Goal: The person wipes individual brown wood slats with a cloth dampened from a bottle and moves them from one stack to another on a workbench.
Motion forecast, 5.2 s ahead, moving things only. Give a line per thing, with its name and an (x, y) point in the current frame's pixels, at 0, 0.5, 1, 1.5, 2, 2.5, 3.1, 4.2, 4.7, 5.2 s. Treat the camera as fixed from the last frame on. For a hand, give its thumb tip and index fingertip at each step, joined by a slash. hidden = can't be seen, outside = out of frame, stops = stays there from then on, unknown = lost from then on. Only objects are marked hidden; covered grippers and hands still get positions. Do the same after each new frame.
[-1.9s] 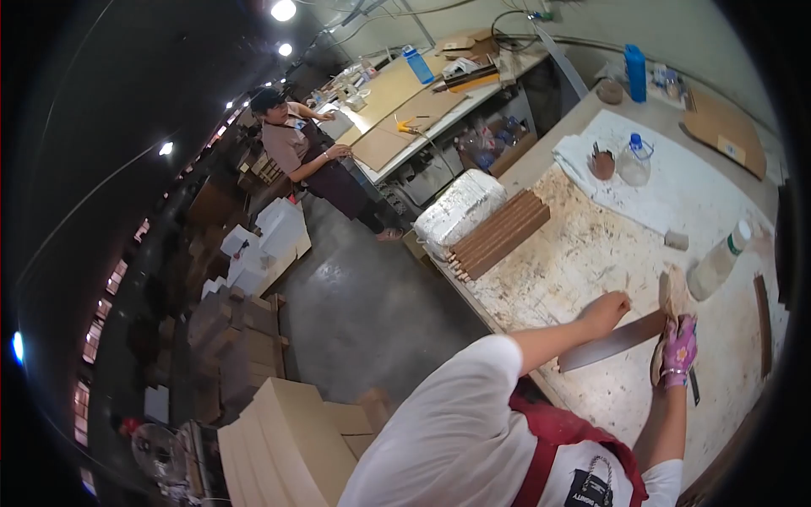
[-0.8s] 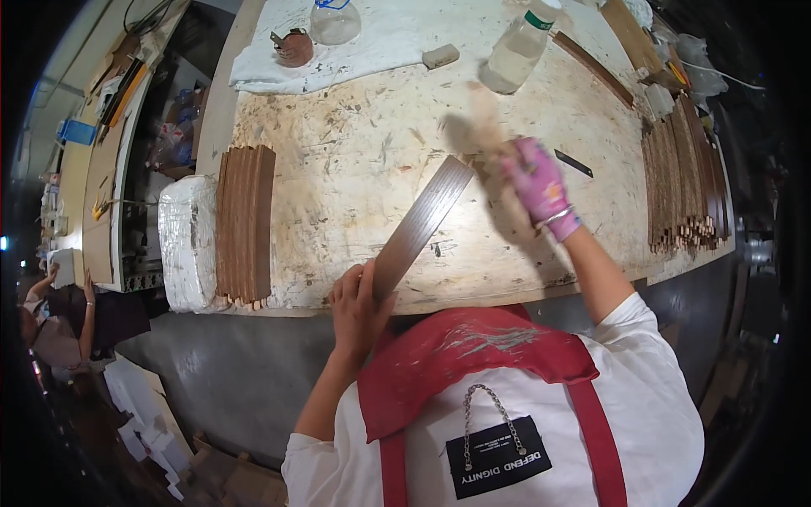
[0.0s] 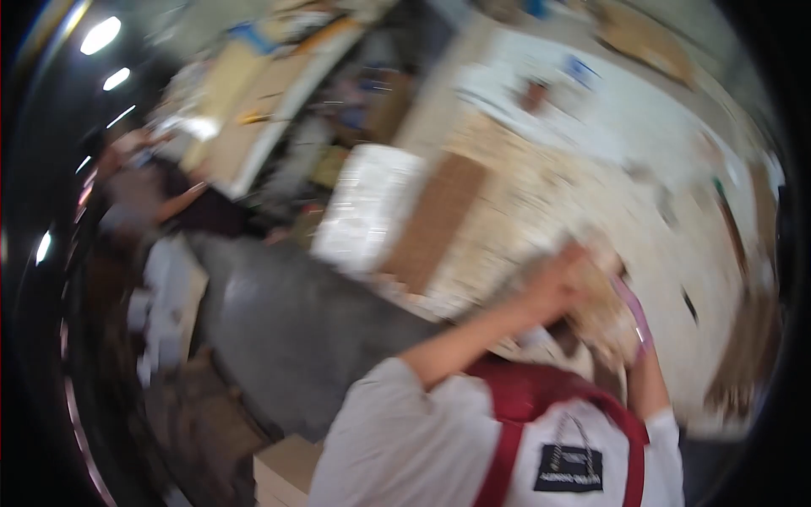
stained beige cloth: (601, 304) (585, 318) (591, 333) (589, 326) (595, 320) (688, 316) (599, 277) (635, 324) (764, 265) (726, 173)
brown wood slat: (566, 335) (566, 335) (566, 335) (566, 335) (566, 335) (574, 304) (568, 309) (600, 295) (587, 302) (587, 302)
left hand: (581, 293)/(582, 254) (577, 276)/(576, 274) (592, 299)/(589, 297) (584, 290)/(586, 288) (586, 289)/(588, 290) (539, 344)/(540, 305) (534, 341)/(540, 304) (589, 312)/(602, 286) (627, 255)/(636, 224) (661, 210)/(663, 184)
right hand: (609, 271)/(575, 276) (611, 312)/(588, 286) (612, 327)/(590, 305) (615, 329)/(593, 308) (637, 333)/(615, 315) (703, 321)/(696, 305) (587, 302)/(595, 288) (634, 331)/(648, 312) (770, 257)/(777, 243) (713, 196)/(730, 172)

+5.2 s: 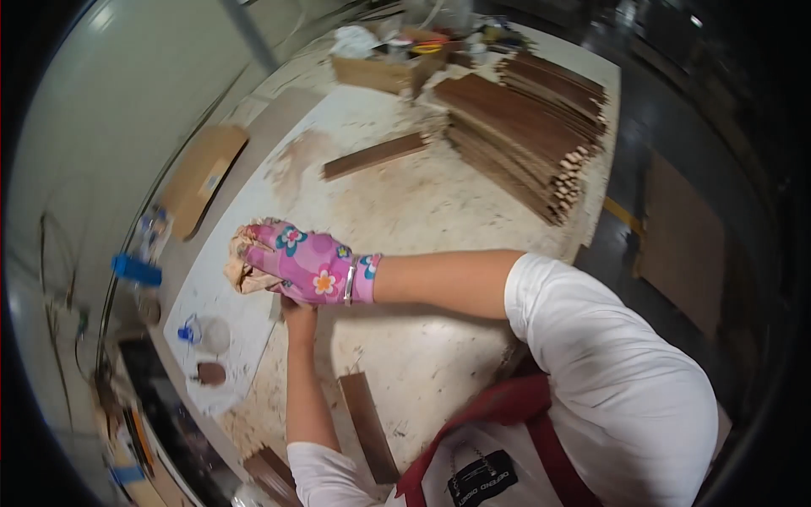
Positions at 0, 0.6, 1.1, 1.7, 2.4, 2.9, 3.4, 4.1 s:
stained beige cloth: (247, 260) (418, 296) (418, 326) (358, 267) (458, 272) (352, 403) (356, 375) (378, 450)
brown wood slat: (367, 426) (367, 426) (367, 426) (367, 426) (367, 426) (381, 436) (382, 434) (357, 430)
clear bottle with green label and white cap: (306, 282) (319, 301) (300, 329) (283, 270) stops
left hand: (317, 287)/(295, 271) (300, 310)/(313, 274) (288, 332)/(306, 299) (297, 285)/(269, 257) (322, 435)/(314, 429) (402, 464)/(371, 465) (406, 457)/(357, 470) (370, 474)/(387, 468)
right hand: (271, 288)/(246, 252) (412, 272)/(384, 277) (408, 294)/(389, 316) (355, 237)/(333, 257) (455, 240)/(419, 270) (362, 413)/(347, 405) (371, 396)/(356, 387) (398, 452)/(378, 443)

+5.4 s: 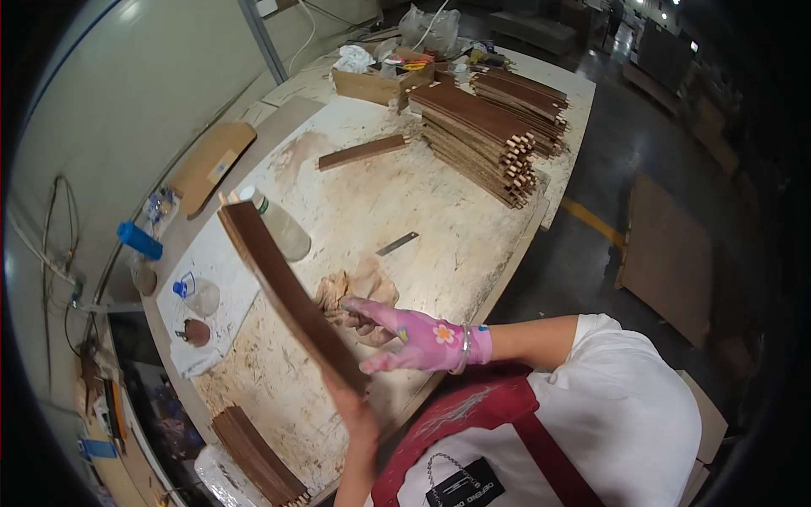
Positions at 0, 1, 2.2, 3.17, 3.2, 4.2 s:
stained beige cloth: (357, 292) (357, 292) (357, 292) (357, 292) (357, 292) (347, 310)
brown wood slat: (289, 298) (473, 106) (480, 83) (473, 106) (473, 106) hidden
left hand: (350, 380)/(332, 353) (434, 136)/(453, 108) (471, 99)/(473, 70) (430, 173)/(437, 146) (424, 186)/(428, 158) (304, 487)/(285, 490)
right hand: (366, 372)/(347, 300) (493, 108)/(483, 101) (527, 87)/(511, 83) (509, 99)/(502, 80) (516, 94)/(508, 72) (362, 314)/(342, 288)

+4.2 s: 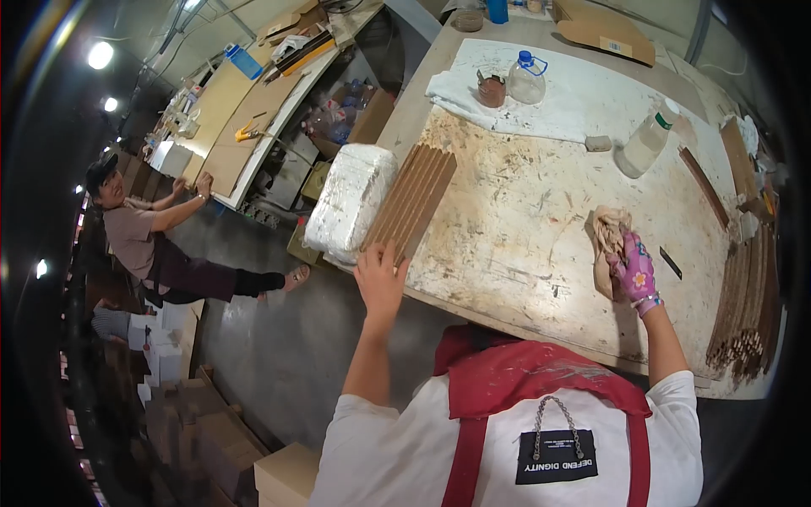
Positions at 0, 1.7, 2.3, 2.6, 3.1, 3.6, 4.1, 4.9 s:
stained beige cloth: (611, 241) (596, 199) (544, 233) (550, 232) stops
brown wood slat: (422, 209) (516, 251) (506, 261) (506, 259) (505, 258) (508, 256) (504, 254) (501, 255)
left hand: (405, 262)/(391, 245) (467, 285)/(468, 271) (472, 268)/(488, 266) (474, 266)/(491, 262) stops
right hand: (611, 257)/(624, 228) (602, 198)/(599, 182) (550, 233)/(553, 210) (554, 232)/(555, 209) (551, 231)/(557, 208) (554, 233)/(559, 206) stops

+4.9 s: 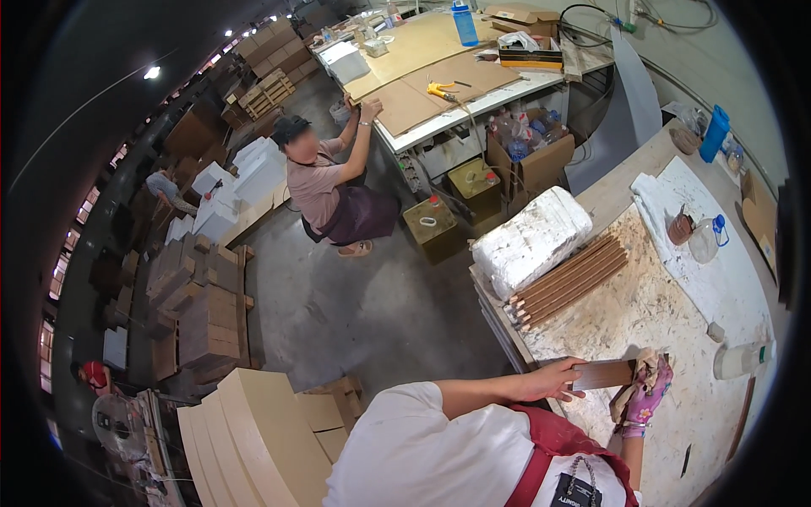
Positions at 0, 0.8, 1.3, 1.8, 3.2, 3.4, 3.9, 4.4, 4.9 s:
stained beige cloth: (642, 374) (643, 373) (644, 370) (644, 372) (681, 376) (671, 382) (665, 397) (686, 370) (683, 366)
brown wood slat: (603, 374) (603, 375) (603, 375) (603, 374) (620, 372) (620, 372) (620, 378) (612, 370) (615, 370)
left hand: (580, 370)/(588, 367) (580, 371)/(590, 367) (581, 371)/(589, 367) (580, 370)/(588, 367) (576, 384)/(586, 370) (579, 368)/(587, 369) (578, 364)/(587, 370) (566, 372)/(572, 365) (568, 361)/(575, 364)
right hand: (643, 376)/(660, 357) (644, 377)/(660, 357) (643, 379)/(659, 356) (643, 376)/(659, 356) (685, 378)/(693, 364) (675, 384)/(685, 372) (663, 395)/(672, 384) (674, 366)/(677, 363) (682, 358)/(684, 354)

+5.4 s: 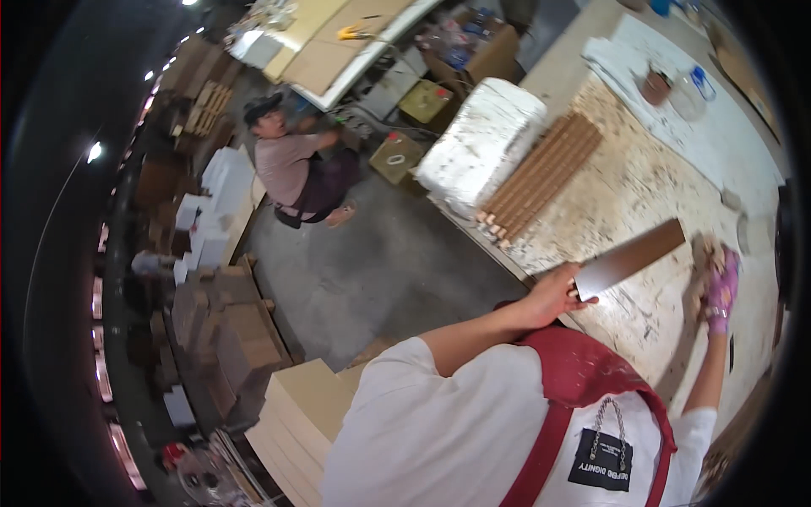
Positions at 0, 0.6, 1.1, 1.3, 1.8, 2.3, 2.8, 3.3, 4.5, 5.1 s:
stained beige cloth: (710, 264) (711, 296) stops
brown wood slat: (629, 259) (640, 280) (645, 259) (661, 272) (647, 255) (654, 267) (649, 264) (648, 265) (650, 258) (649, 257)
left hand: (576, 265)/(589, 269) (608, 319)/(594, 321) (608, 275)/(605, 271) (620, 266)/(621, 264) (596, 280)/(600, 279) (624, 270)/(622, 267) (618, 66)/(615, 64) (641, 68)/(633, 66) (675, 130)/(668, 129) (662, 174)/(653, 173)
right hand: (710, 262)/(718, 243) (636, 274)/(667, 247) (638, 265)/(659, 230) (655, 272)/(679, 238) (628, 264)/(657, 234) (644, 257)/(668, 224) (637, 259)/(663, 229) stops

